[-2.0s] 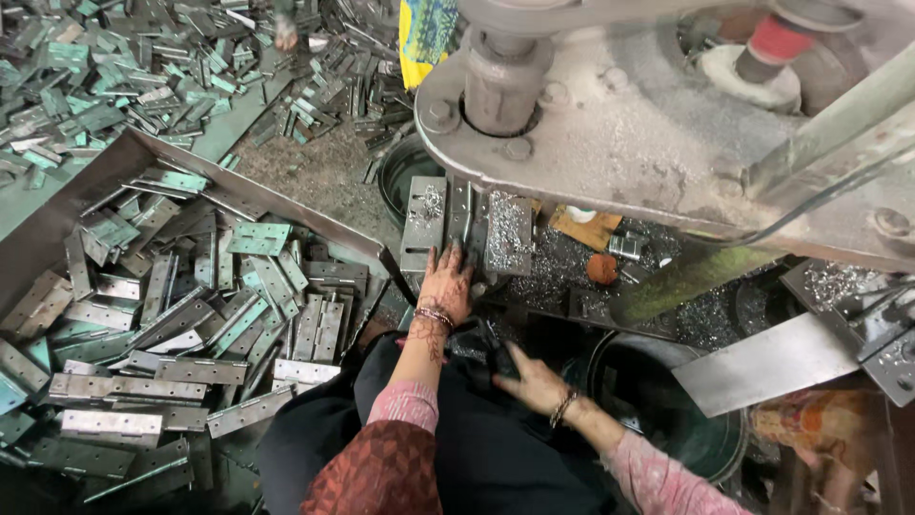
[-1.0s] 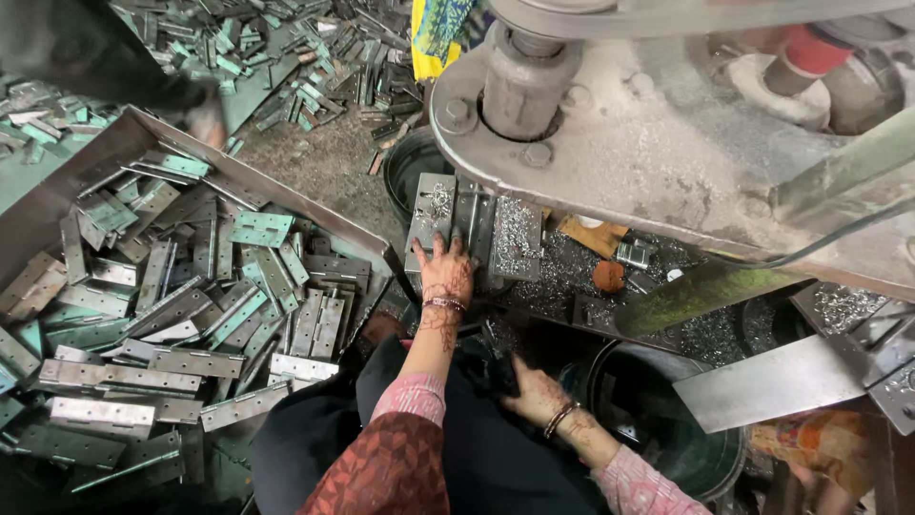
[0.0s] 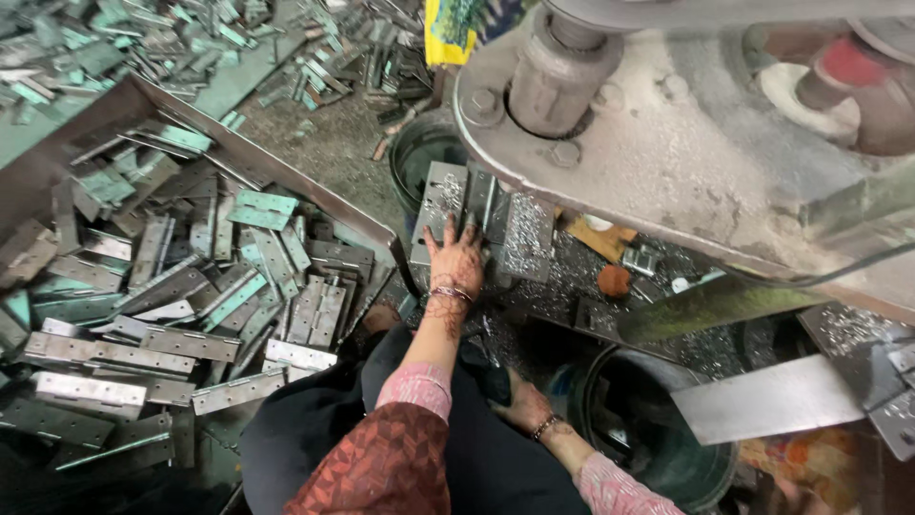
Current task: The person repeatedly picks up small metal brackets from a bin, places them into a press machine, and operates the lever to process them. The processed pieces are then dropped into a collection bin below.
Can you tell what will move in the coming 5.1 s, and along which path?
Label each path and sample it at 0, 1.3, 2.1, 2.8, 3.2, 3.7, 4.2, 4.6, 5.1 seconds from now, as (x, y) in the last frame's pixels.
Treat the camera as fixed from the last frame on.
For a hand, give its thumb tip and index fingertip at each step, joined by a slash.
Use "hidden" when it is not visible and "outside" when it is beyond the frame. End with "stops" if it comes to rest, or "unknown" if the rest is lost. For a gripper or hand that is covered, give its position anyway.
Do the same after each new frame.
steel hinge with greenish sheen: (486, 212) (485, 197) (473, 253) (502, 258) (484, 244) (483, 229) (483, 226) (480, 213) (483, 204)
press lever with black wrapped handle: (495, 382) (505, 374) (504, 356) hidden hidden (503, 368) (502, 368) (496, 375) (502, 356)
left hand: (480, 252)/(481, 228) (482, 227)/(481, 211) (463, 276)/(464, 257) (448, 256)/(430, 227) (485, 283)/(477, 249) (472, 275)/(476, 255) (469, 267)/(472, 251) (475, 250)/(480, 233) (479, 253)/(476, 240)
right hand: (490, 406)/(507, 364) (502, 397)/(511, 362) (504, 366)/(512, 338) (535, 284)/(542, 266) (498, 311)/(499, 282) (507, 396)/(525, 355) (502, 391)/(519, 365) (489, 393)/(514, 363) (505, 382)/(523, 363)

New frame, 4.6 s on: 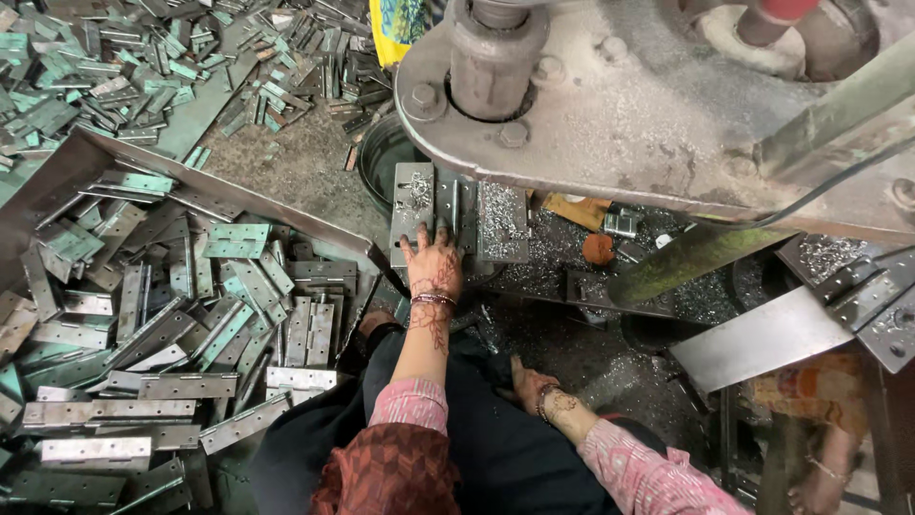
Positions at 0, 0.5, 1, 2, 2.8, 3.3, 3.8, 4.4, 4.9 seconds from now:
steel hinge with greenish sheen: (455, 215) (456, 205) (457, 200) (458, 198) (459, 198) (461, 188) stops
shiny silver hinge: (302, 382) (302, 382) (302, 382) (302, 382) (302, 382) (302, 382) (294, 367) (312, 365) (374, 300)
press lever with black wrapped handle: (499, 370) (500, 350) (498, 364) (500, 365) (501, 373) (501, 362) (510, 348) (514, 351) (509, 361)
left hand: (455, 251)/(458, 234) (460, 253)/(455, 241) (464, 247)/(454, 230) (455, 247)/(452, 219) (468, 244)/(453, 221) (447, 262)/(433, 216) (342, 350)/(324, 335) (331, 367)/(342, 345) (384, 326)/(380, 279)
right hand: (494, 389)/(515, 356) (506, 376)/(522, 354) (495, 387)/(513, 358) (501, 388)/(515, 358) (516, 393)/(515, 358) (509, 383)/(519, 351) (511, 369)/(527, 341) (517, 372)/(532, 349) (511, 382)/(522, 355)

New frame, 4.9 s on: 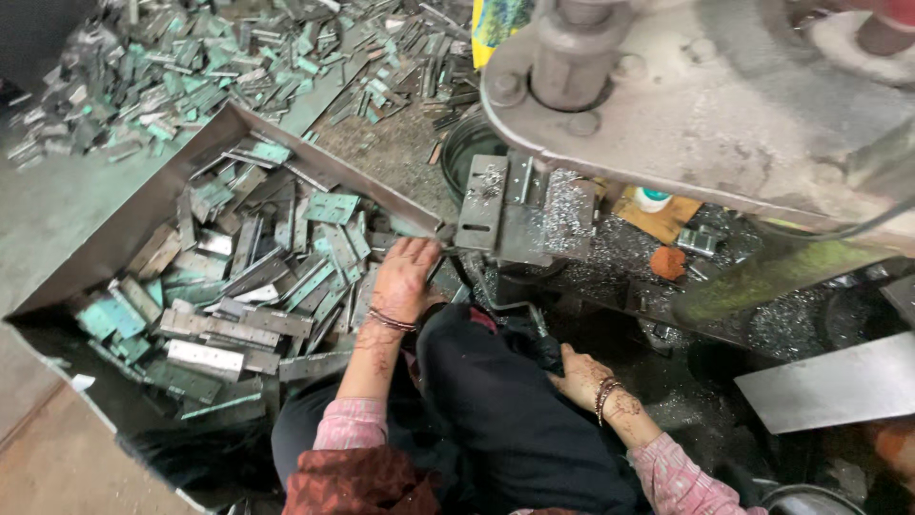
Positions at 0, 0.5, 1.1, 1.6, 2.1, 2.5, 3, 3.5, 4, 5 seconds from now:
shiny silver hinge: (425, 265) (515, 237) (518, 211) (515, 211) (511, 212) (512, 210) (510, 204) (514, 210) (514, 200) (515, 193)
press lever with black wrapped handle: (549, 355) (545, 358) (541, 360) (543, 353) (536, 366) (546, 354) (544, 366) (542, 374) (543, 360) (541, 362)
left hand: (432, 295)/(434, 251) (500, 285)/(518, 264) (497, 265)/(516, 245) (503, 262)/(519, 242) (507, 261)/(516, 239) (512, 251)/(510, 240) (512, 244)/(510, 237) (515, 246)/(512, 232) (510, 245)/(513, 242) (516, 227)/(512, 211)
right hand: (548, 375)/(564, 352) (546, 383)/(562, 353) (542, 383)/(563, 351) (539, 376)/(562, 357) (538, 385)/(556, 358) (543, 375)/(564, 355) (550, 390)/(565, 359) (548, 394)/(559, 360) (547, 385)/(564, 366) (543, 387)/(559, 362)

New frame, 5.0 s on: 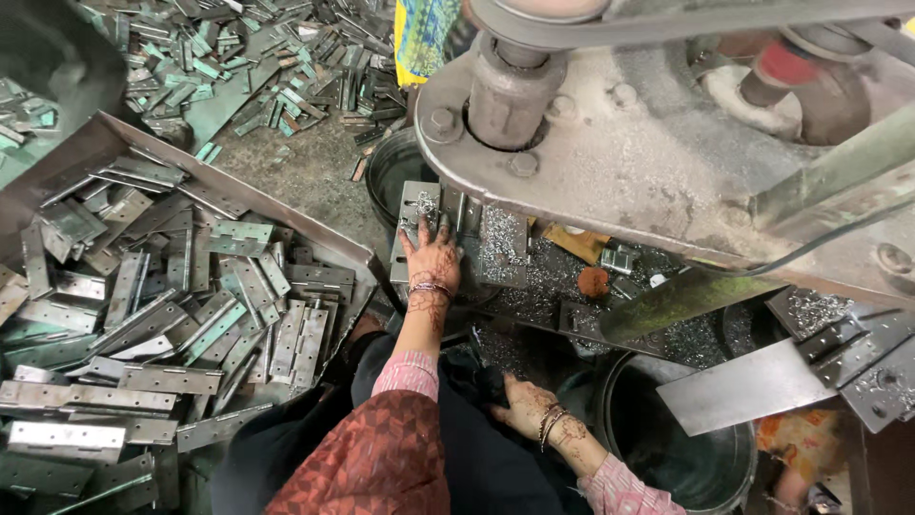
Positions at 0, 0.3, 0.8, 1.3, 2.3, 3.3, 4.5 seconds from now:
shiny silver hinge: (459, 217) (461, 215) (461, 208) (457, 217) (456, 260) (465, 271) (465, 244)
left hand: (459, 249)/(453, 232) (460, 242)/(454, 226) (456, 252)/(458, 234) (457, 266)/(454, 244) (445, 303)/(445, 292) (435, 267)/(420, 245) (455, 281)/(458, 262)
right hand: (494, 410)/(508, 382) (489, 416)/(501, 392) (501, 409)/(509, 389) (493, 406)/(508, 381) (493, 398)/(511, 373) (491, 306)/(486, 274) (518, 407)/(511, 369)

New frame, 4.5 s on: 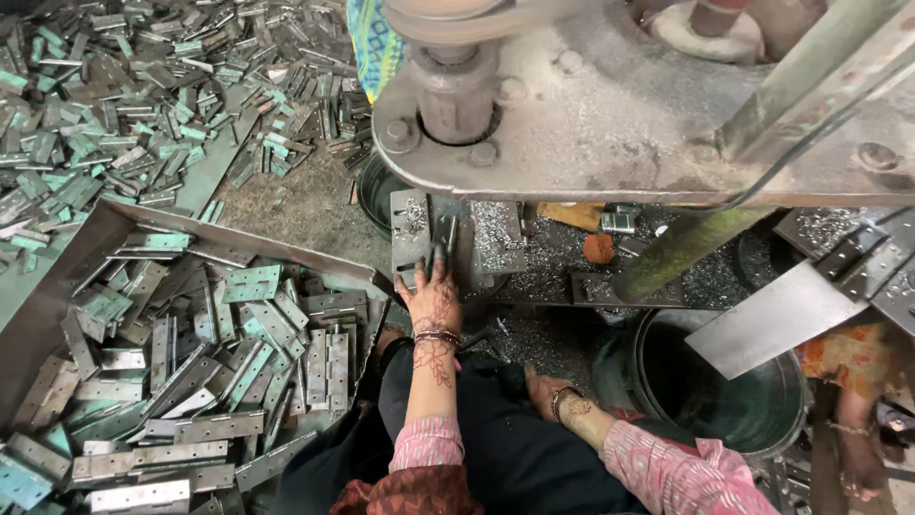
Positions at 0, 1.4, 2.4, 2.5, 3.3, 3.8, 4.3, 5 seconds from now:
shiny silver hinge: (450, 246) (439, 228) (443, 236) (442, 226) (444, 227) (439, 209) stops
dull gray steel hinge: (337, 370) (337, 370) (337, 370) (337, 370) (337, 370) (337, 370) (333, 348) (291, 357)
press lever with black wrapped handle: (513, 379) (501, 370) (504, 385) (503, 377) (513, 387) (508, 380) (510, 362) (509, 361)
left hand: (449, 284)/(449, 265) (446, 273)/(443, 257) (451, 270)/(436, 245) (447, 273)/(436, 246) (448, 262)/(439, 236) (436, 264)/(419, 240) (353, 353)/(328, 343) (295, 370)/(282, 350)
right hand: (539, 394)/(526, 358) (516, 388)/(519, 361) (518, 402)/(520, 370) (515, 400)/(518, 367) (527, 409)/(529, 370) (521, 402)/(527, 368) (511, 385)/(526, 361) (515, 386)/(527, 354)

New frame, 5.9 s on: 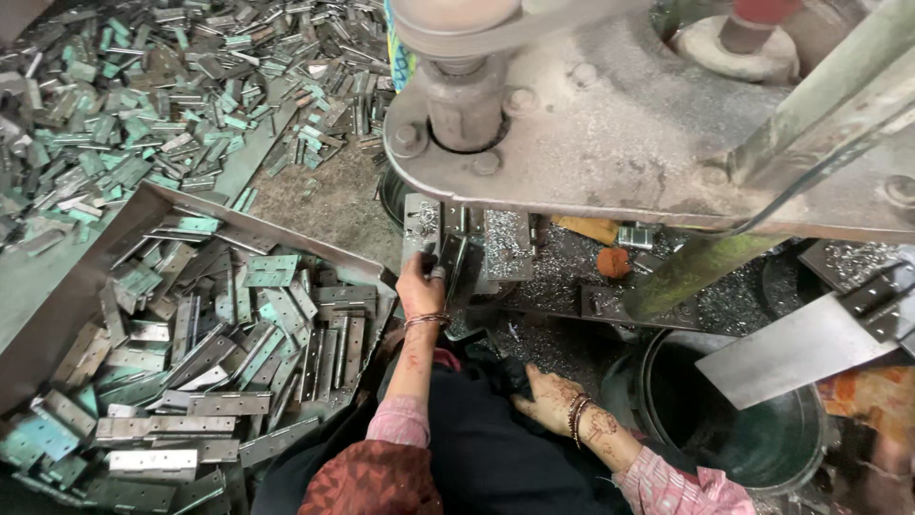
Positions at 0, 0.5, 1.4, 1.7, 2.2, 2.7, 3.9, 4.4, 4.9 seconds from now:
dull gray steel hinge: (450, 263) (459, 267) (465, 265) (460, 260) (456, 255) (453, 250) (445, 245) (447, 238) (450, 229)
left hand: (439, 264)/(430, 252) (479, 308)/(461, 274) (469, 305)/(459, 281) (467, 296)/(458, 276) (475, 290)/(459, 270) (472, 286)/(462, 269) (455, 284)/(456, 279) (460, 288)/(461, 269) (458, 279)/(456, 256)
right hand: (514, 399)/(530, 371) (517, 405)/(530, 373) (516, 403)/(531, 376) (516, 402)/(529, 371) (535, 413)/(536, 376) (528, 406)/(541, 377) (538, 409)/(533, 375) (517, 401)/(534, 376) (546, 414)/(533, 378)

